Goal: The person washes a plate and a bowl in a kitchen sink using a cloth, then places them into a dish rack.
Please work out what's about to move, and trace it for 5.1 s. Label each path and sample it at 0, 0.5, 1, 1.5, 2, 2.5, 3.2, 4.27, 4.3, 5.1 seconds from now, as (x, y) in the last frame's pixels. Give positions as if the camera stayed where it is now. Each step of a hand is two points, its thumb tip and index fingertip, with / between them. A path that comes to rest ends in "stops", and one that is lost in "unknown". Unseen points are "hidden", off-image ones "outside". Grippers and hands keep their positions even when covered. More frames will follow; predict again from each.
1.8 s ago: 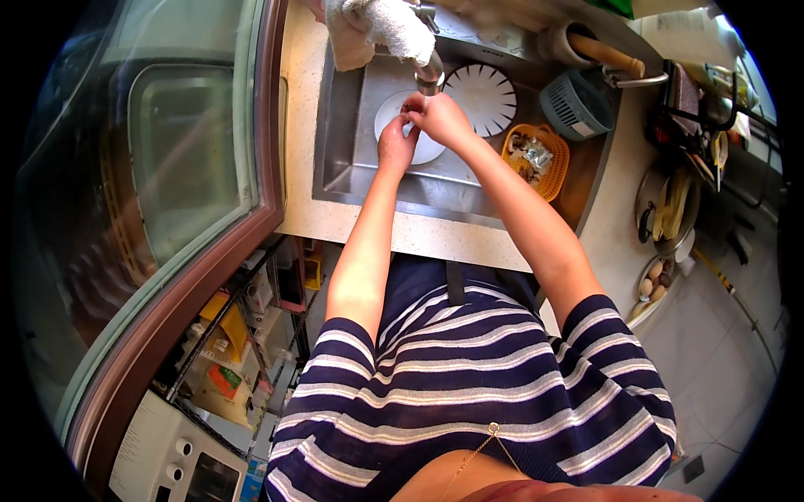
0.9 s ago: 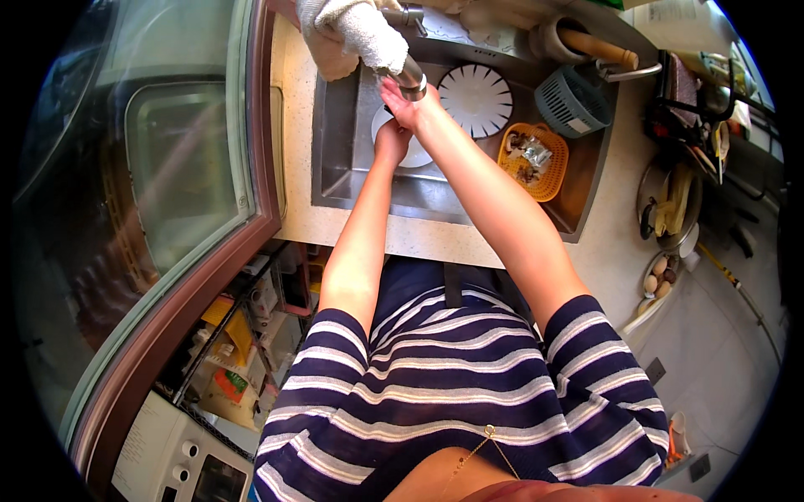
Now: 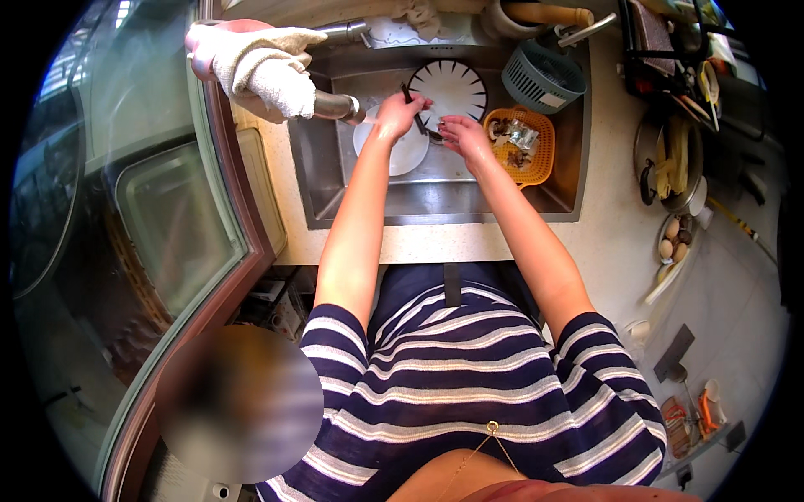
dark chopsticks: (416, 115) (409, 133) (423, 111) (402, 148) (398, 135) (357, 117) (393, 126) (409, 128) (408, 129) (359, 120)
left hand: (420, 96)/(428, 100) (367, 100)/(391, 87) (372, 75)/(400, 62) (375, 104)/(381, 107) (387, 108)/(394, 107) (344, 104)/(346, 102) (377, 110)/(391, 109) (396, 103)/(410, 102) (397, 106)/(410, 104) (343, 110)/(350, 100)
right hand: (446, 123)/(440, 118) (431, 154)/(434, 159) (448, 145)/(446, 153) (415, 172)/(422, 187) (410, 157)/(412, 164) (350, 110)/(355, 125) (406, 144)/(412, 150) (426, 153)/(420, 161) (428, 153)/(421, 160) (407, 139)/(410, 149)

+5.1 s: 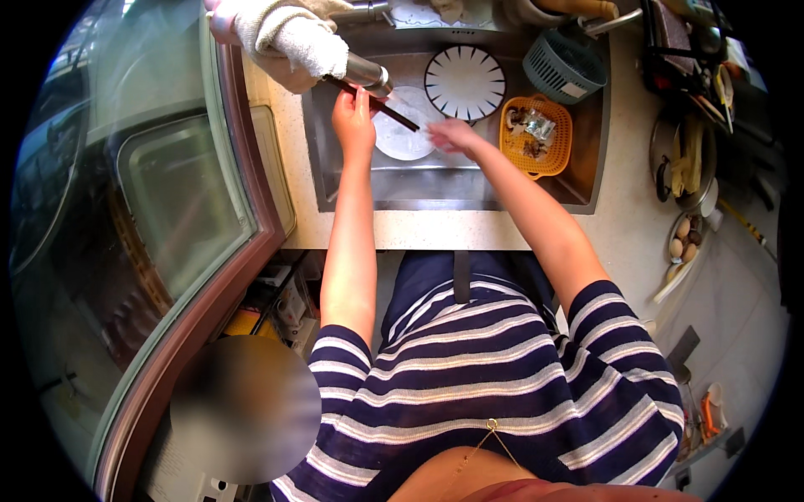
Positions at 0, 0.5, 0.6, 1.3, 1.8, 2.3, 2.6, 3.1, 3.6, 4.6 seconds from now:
dark chopsticks: (374, 103) (368, 139) (358, 141) (441, 117) (400, 122) (377, 178) (380, 210) (373, 210) (333, 195) (362, 134)
white plate with gray motif: (406, 124) (390, 128) (388, 128) (484, 110) (471, 137) (417, 100) (392, 97) (398, 119) (412, 102) (405, 100)
left hand: (357, 92)/(365, 82) (365, 125)/(376, 120) (358, 130)/(369, 124) (416, 75)/(433, 82) (406, 127)/(408, 124) (389, 188)/(388, 173) (391, 208)/(392, 194) (378, 215)/(378, 204) (330, 188)/(346, 187) (371, 103)/(371, 114)
right hand: (421, 125)/(423, 135) (419, 135)/(423, 130) (420, 135)/(422, 129) (520, 125)/(520, 118) (502, 149)/(498, 150) (436, 123)/(427, 120) (411, 116)/(405, 108) (434, 127)/(434, 121) (420, 119)/(410, 116) (469, 98)/(444, 118)

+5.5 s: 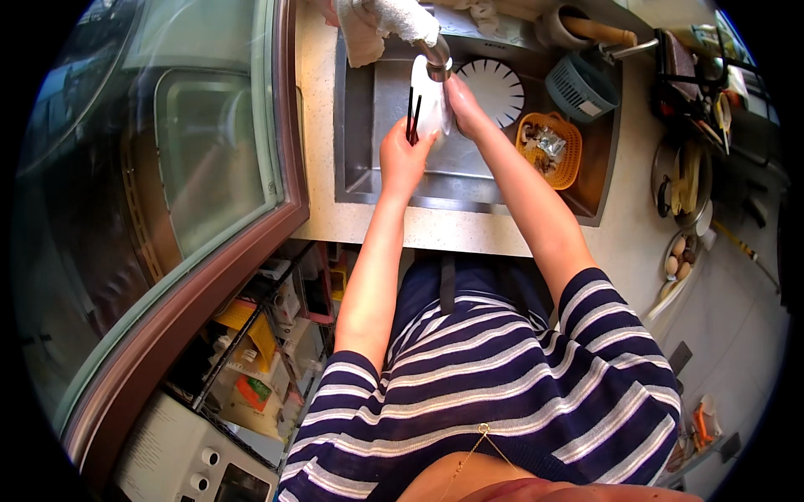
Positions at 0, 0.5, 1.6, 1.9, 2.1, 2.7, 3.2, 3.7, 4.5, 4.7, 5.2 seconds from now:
dark chopsticks: (412, 123) (403, 142) (402, 142) (406, 144) (435, 142) (501, 140) (584, 170) (545, 145) (424, 103) (450, 90) (428, 190)
white plate with gray motif: (428, 100) (431, 99) (456, 128) (459, 126) (489, 124) (557, 153) (598, 208) (618, 220) stops
left hand: (438, 131)/(426, 131) (432, 130)/(421, 131) (419, 124)/(418, 121) (425, 134)/(425, 122) (458, 128)/(456, 120) (530, 137)/(528, 123) (585, 182)/(585, 172) (553, 140)/(550, 127) (434, 95)/(428, 90) (466, 88)/(449, 79) (418, 202)/(399, 173)
right hand: (439, 73)/(431, 69) (432, 51)/(422, 66) (480, 168)/(468, 154) (496, 160)/(505, 146) (520, 163)/(524, 146) (575, 198)/(586, 187) (599, 237)/(602, 236) (605, 212)/(617, 207) (411, 73)/(416, 75) (447, 57)/(445, 58) (447, 178)/(447, 169)

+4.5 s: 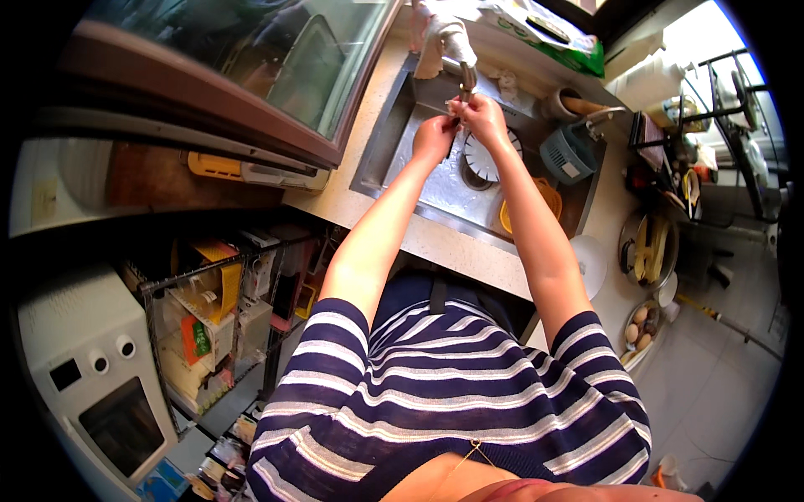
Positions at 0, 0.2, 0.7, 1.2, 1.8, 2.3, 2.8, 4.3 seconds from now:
dark chopsticks: (454, 129) (476, 125) (434, 193) (200, 210) hidden hidden hidden hidden
white bowl with dark radial stripes: (487, 157) (487, 157) (487, 157) (487, 157) (487, 157) (487, 157) (487, 157) (460, 161)
left hand: (463, 126)/(459, 123) (487, 126)/(477, 118) (422, 203)/(415, 176) (245, 222)/(231, 187) (185, 95)/(158, 60) (181, 77)/(187, 39) (321, 187)/(319, 168) (441, 148)/(443, 143)
right hand: (453, 103)/(456, 107) (481, 100)/(479, 102) (453, 184)/(454, 178) (153, 237)/(155, 225) unknown

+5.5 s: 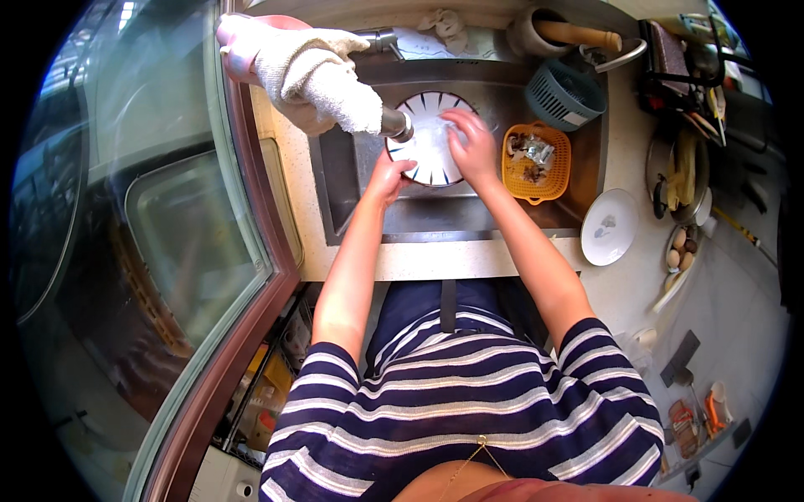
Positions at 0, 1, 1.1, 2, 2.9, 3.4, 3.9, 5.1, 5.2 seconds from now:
white bowl with dark radial stripes: (432, 138) (438, 128) (435, 130) (445, 148) (426, 131) (428, 153) (393, 129) (432, 132) (433, 132)
left hand: (416, 160)/(411, 140) (406, 144)/(401, 133) (405, 146)/(397, 132) (414, 157)/(409, 139) (418, 141)/(420, 130) (424, 184)/(426, 173) (385, 148)/(384, 133) (419, 86)/(414, 80) (431, 86)/(416, 75)
right hand: (455, 126)/(450, 111) (432, 129)/(415, 124) (437, 132)/(419, 131) (462, 149)/(455, 152) (455, 156)/(452, 128) (391, 99)/(395, 114) (400, 141)/(421, 114) (433, 145)/(435, 130) (433, 146)/(435, 132)

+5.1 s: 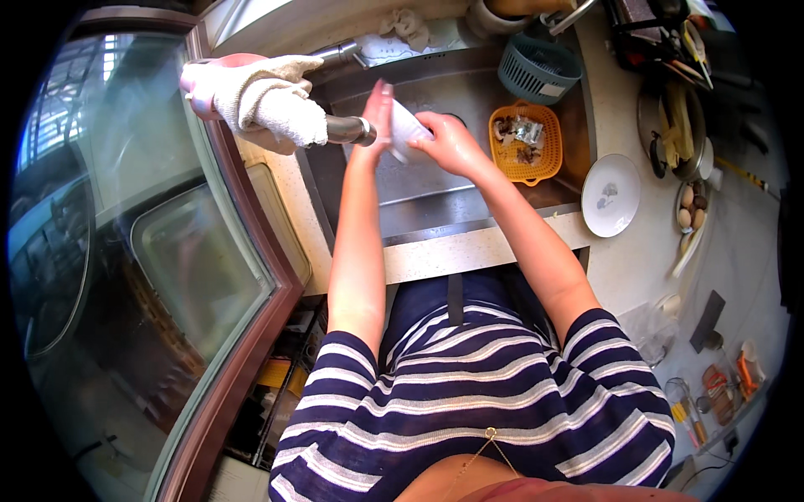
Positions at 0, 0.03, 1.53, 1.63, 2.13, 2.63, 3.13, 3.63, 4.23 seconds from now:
white plate with gray motif: (611, 196) (611, 196) (611, 196) (611, 196) (602, 194) (583, 183) (616, 152) (596, 189) (546, 400)
white bowl with dark radial stripes: (404, 131) (406, 130) (620, 218) (619, 204) (615, 199) (596, 188) (605, 196) (587, 221) (540, 411)
left hand: (388, 89)/(386, 85) (399, 87)/(386, 79) (567, 153)/(566, 153) (591, 171)/(585, 166) (592, 178)/(596, 163) (578, 167)/(581, 158) (594, 107)/(595, 95) (585, 168)/(588, 136) (554, 406)/(557, 399)
right hand: (412, 143)/(412, 129) (412, 144)/(413, 131) (603, 253)/(606, 251) (610, 250)/(609, 246) (600, 237)/(600, 230) (606, 219)/(604, 211) (627, 231)/(674, 237) (597, 247)/(641, 248) (527, 422)/(536, 416)

